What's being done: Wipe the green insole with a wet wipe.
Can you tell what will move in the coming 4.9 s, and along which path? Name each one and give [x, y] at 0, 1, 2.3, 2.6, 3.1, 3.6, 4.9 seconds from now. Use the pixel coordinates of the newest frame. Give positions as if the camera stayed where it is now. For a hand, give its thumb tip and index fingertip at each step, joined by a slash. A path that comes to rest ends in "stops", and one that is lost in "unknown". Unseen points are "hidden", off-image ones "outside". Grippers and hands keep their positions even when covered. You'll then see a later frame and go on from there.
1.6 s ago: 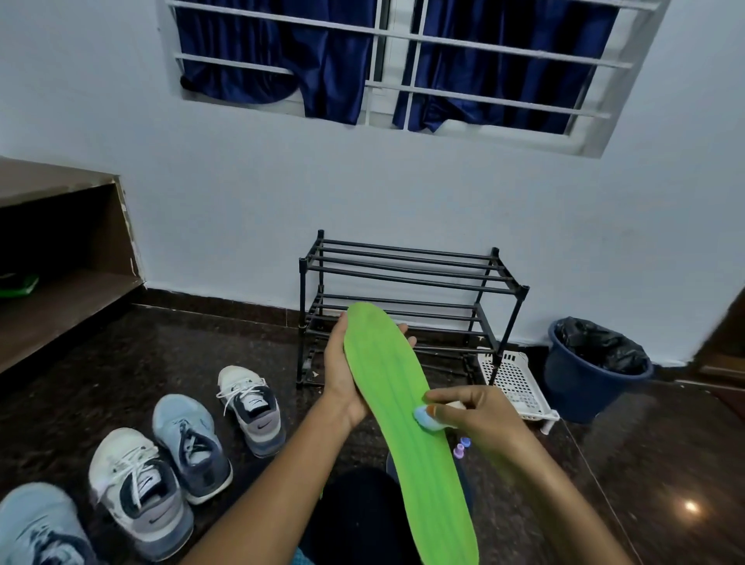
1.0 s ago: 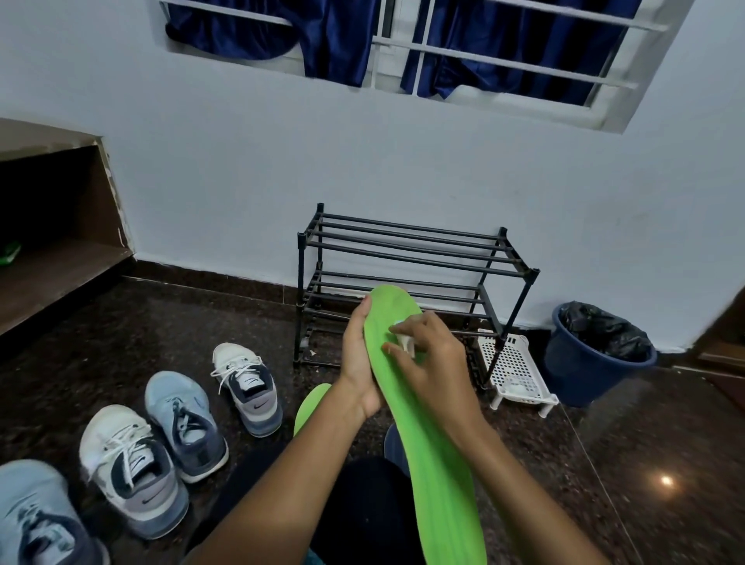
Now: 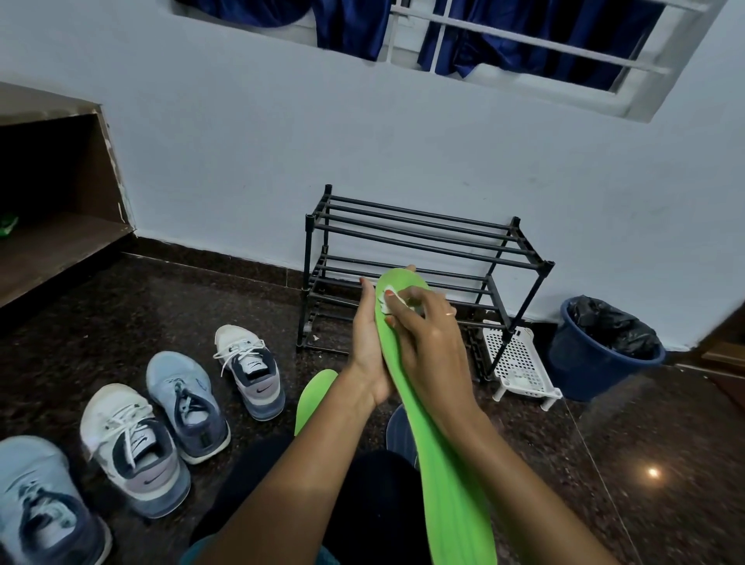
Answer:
small white wet wipe: [388, 303] [392, 303] [388, 295] [401, 276] [405, 279] [417, 287] [420, 297]
left hand: [363, 280]/[426, 288] [380, 280]/[418, 268] [397, 284]/[427, 272] [396, 283]/[434, 290] [391, 280]/[437, 289] [385, 280]/[429, 280] [387, 281]/[438, 294]
right hand: [394, 313]/[389, 295] [384, 298]/[378, 287] [388, 294]/[381, 282] [402, 274]/[395, 265] [402, 275]/[398, 267] [415, 283]/[409, 273] [412, 291]/[407, 282]

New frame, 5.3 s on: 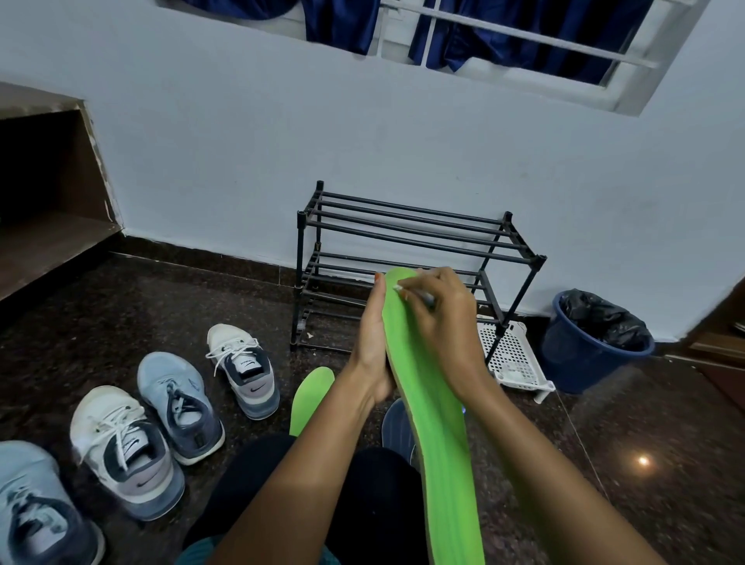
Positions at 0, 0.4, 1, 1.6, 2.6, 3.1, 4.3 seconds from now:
green insole: [434, 417] [432, 416] [430, 417] [427, 415] [417, 422] [415, 422] [421, 418]
small white wet wipe: [416, 295] [405, 296] [410, 291] [430, 297] [400, 313] [397, 316] [410, 301]
left hand: [386, 278]/[435, 296] [382, 276]/[432, 291] [387, 279]/[434, 292] [375, 279]/[419, 278] [372, 281]/[422, 279] [371, 282]/[414, 273] [375, 282]/[419, 276]
right hand: [403, 288]/[400, 281] [403, 294]/[399, 284] [407, 287]/[403, 277] [422, 289]/[417, 282] [386, 307]/[374, 298] [382, 310]/[370, 301] [397, 292]/[389, 286]

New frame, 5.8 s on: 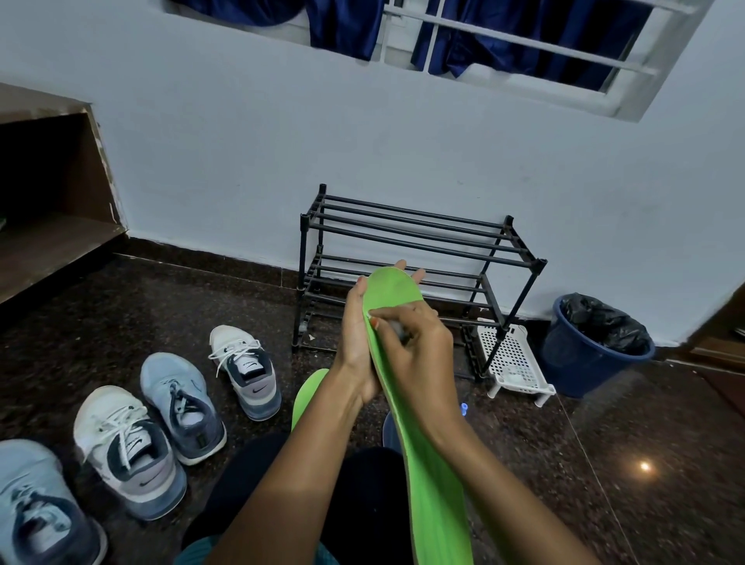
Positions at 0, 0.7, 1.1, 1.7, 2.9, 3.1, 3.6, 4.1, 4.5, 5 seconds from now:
small white wet wipe: [395, 326] [403, 317] [389, 331] [392, 330] [390, 335] [408, 312] [396, 325] [395, 322] [390, 341] [390, 344]
left hand: [364, 281]/[403, 268] [369, 281]/[410, 272] [361, 278]/[401, 264] [360, 280]/[402, 266] [352, 270]/[406, 266] [359, 273]/[411, 269] [353, 275]/[408, 269] [355, 274]/[410, 270] [348, 272]/[404, 265] [348, 271]/[404, 265]
right hand: [375, 320]/[365, 313] [387, 309]/[380, 301] [376, 325]/[366, 317] [377, 324]/[368, 315] [375, 327]/[362, 321] [394, 306]/[387, 298] [380, 317]/[372, 311] [375, 314]/[367, 307] [372, 334]/[363, 328] [372, 338]/[361, 331]

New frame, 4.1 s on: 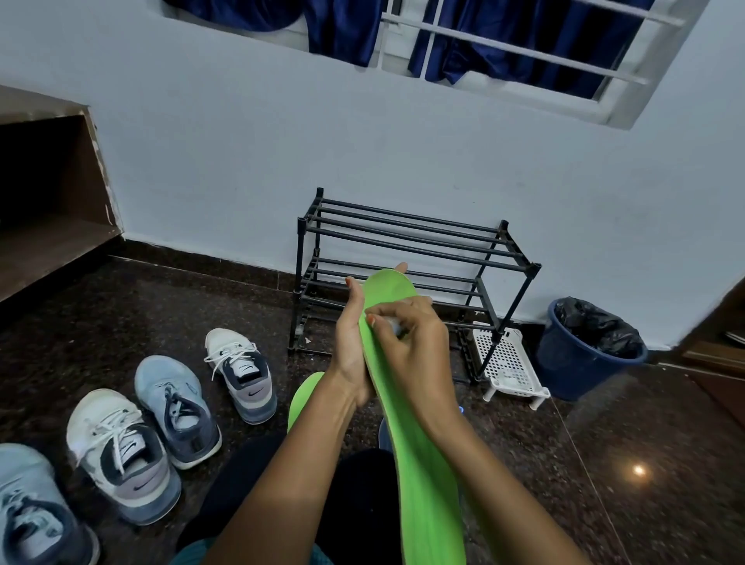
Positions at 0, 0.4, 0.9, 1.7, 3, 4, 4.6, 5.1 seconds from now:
small white wet wipe: [391, 325] [387, 344] [387, 346] [413, 324] [417, 320] [396, 328] [393, 318] [388, 343]
right hand: [372, 317]/[364, 310] [368, 336]/[360, 330] [369, 340]/[358, 333] [396, 317]/[389, 309] [403, 311]/[395, 305] [380, 320]/[372, 314] [376, 310]/[367, 304] [369, 336]/[361, 330]

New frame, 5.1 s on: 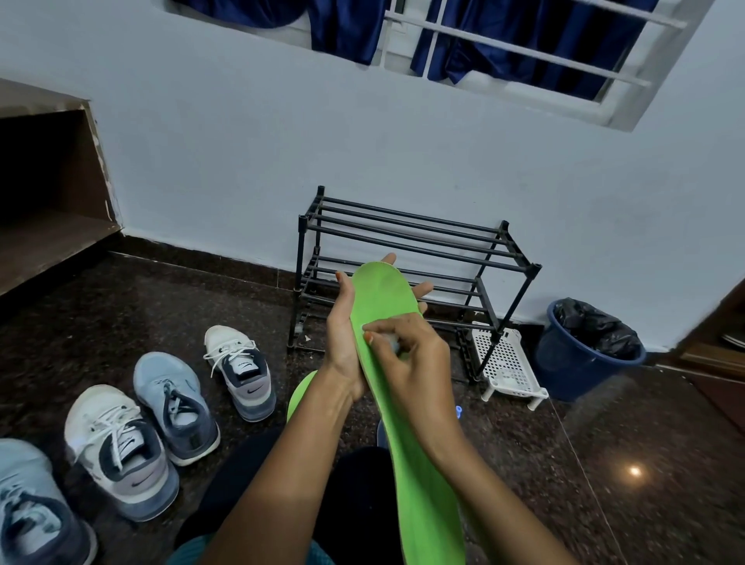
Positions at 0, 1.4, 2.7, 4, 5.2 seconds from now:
small white wet wipe: [389, 341] [389, 343] [386, 363] [398, 356] [405, 346]
left hand: [344, 272]/[400, 265] [335, 272]/[391, 262] [333, 270]/[389, 257] [329, 271]/[387, 256] [334, 273]/[390, 262]
right hand: [371, 334]/[362, 328] [371, 336]/[362, 331] [369, 355]/[357, 349] [383, 347]/[373, 340] [392, 337]/[383, 328]

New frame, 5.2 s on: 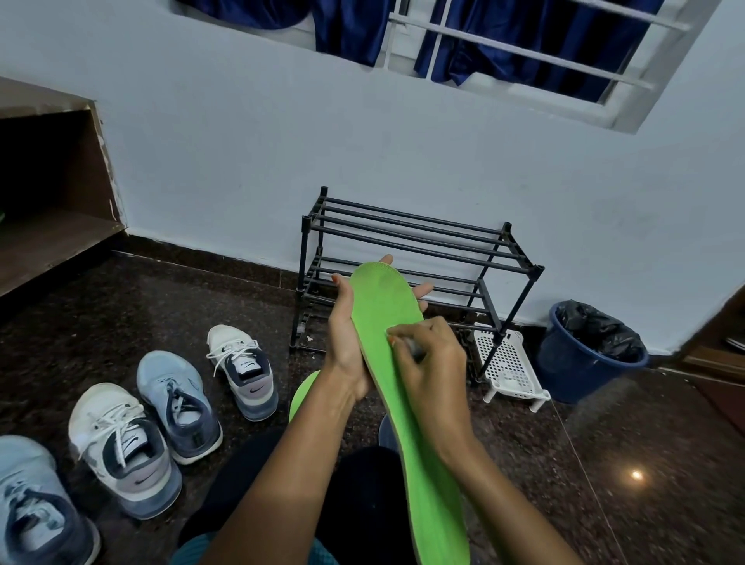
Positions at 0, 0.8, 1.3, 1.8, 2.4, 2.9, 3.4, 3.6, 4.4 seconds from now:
small white wet wipe: [409, 346] [428, 315] [424, 313] [406, 325] [405, 334] [400, 354] [394, 367] [408, 346] [391, 351]
right hand: [396, 337]/[388, 328] [415, 307]/[407, 300] [409, 306]/[401, 300] [392, 316]/[384, 309] [390, 325]/[383, 318] [385, 347]/[375, 339] [375, 359]/[365, 352] [391, 337]/[384, 330] [374, 343]/[364, 337]

